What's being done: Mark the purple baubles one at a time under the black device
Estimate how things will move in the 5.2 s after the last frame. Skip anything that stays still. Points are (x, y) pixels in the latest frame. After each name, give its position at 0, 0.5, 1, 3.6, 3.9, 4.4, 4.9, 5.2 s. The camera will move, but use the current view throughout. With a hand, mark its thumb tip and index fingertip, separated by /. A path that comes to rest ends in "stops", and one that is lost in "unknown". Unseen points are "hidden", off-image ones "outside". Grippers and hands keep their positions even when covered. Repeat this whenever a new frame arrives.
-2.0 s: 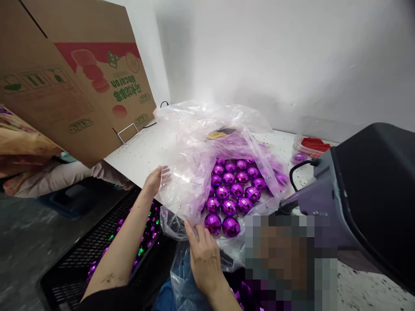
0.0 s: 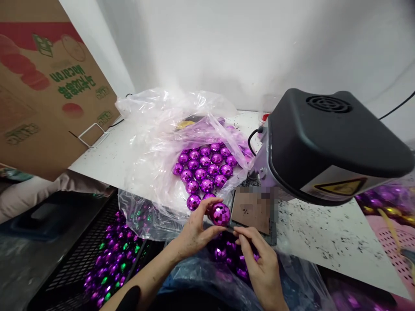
purple faceted bauble: (194, 203) (194, 203) (192, 201) (241, 245) (229, 242) (233, 234) hidden hidden
purple faceted bauble: hidden hidden hidden (203, 162) (201, 167) (200, 174) (236, 218) (241, 200)
left hand: (221, 228)/(217, 202) (153, 211)/(152, 195) (191, 203)/(195, 189) (202, 163)/(203, 155) (203, 170)/(202, 157) (206, 179)/(206, 172) (238, 217)/(238, 206) (242, 196)/(242, 192)
right hand: (240, 237)/(234, 229) (223, 246)/(217, 237) unknown

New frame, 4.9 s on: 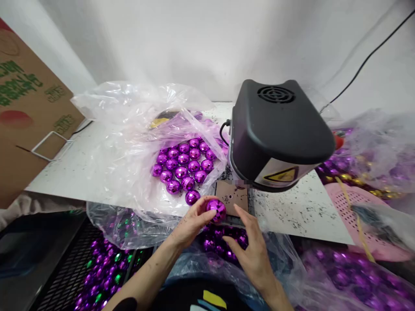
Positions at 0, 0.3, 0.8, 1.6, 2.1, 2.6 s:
purple faceted bauble: (216, 211) (221, 193) (228, 191) (227, 191) hidden hidden
left hand: (217, 210)/(218, 199) (221, 189)/(222, 185) (231, 196)/(228, 184) (233, 196)/(230, 186) (227, 189)/(226, 184) (235, 198)/(231, 187)
right hand: (227, 231)/(236, 206) (258, 224)/(255, 213) (256, 222)/(252, 215) (272, 212)/(267, 205) (280, 214)/(274, 206) (282, 215)/(275, 207)

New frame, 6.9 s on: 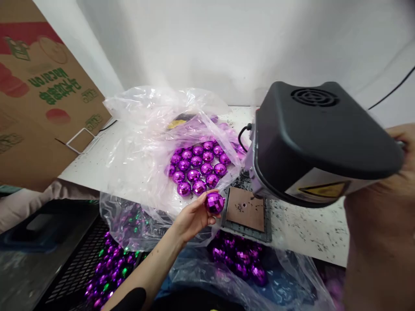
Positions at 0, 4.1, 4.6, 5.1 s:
purple faceted bauble: (215, 202) (234, 249) hidden hidden
left hand: (209, 194)/(218, 194) (244, 259)/(239, 240) (193, 179)/(199, 179) (207, 188)/(206, 181)

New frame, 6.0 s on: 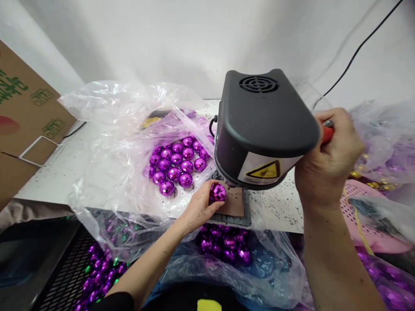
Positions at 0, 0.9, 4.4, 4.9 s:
purple faceted bauble: (218, 193) (229, 194) hidden hidden
left hand: (221, 201)/(220, 185) (236, 198)/(232, 190) (170, 193)/(167, 181) (173, 189)/(178, 179)

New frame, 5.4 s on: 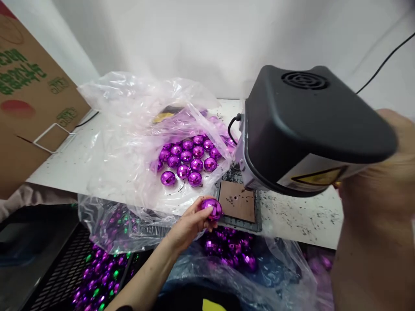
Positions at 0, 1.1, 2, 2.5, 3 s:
purple faceted bauble: (211, 210) (238, 198) (236, 202) (236, 201) (240, 197)
red-knobbed lever of the black device: hidden (387, 136) (342, 211) (326, 238) (322, 234)
left hand: (214, 207)/(215, 200) (245, 201)/(240, 187) (248, 202)/(244, 192) (248, 201)/(244, 193) (247, 203)/(243, 188)

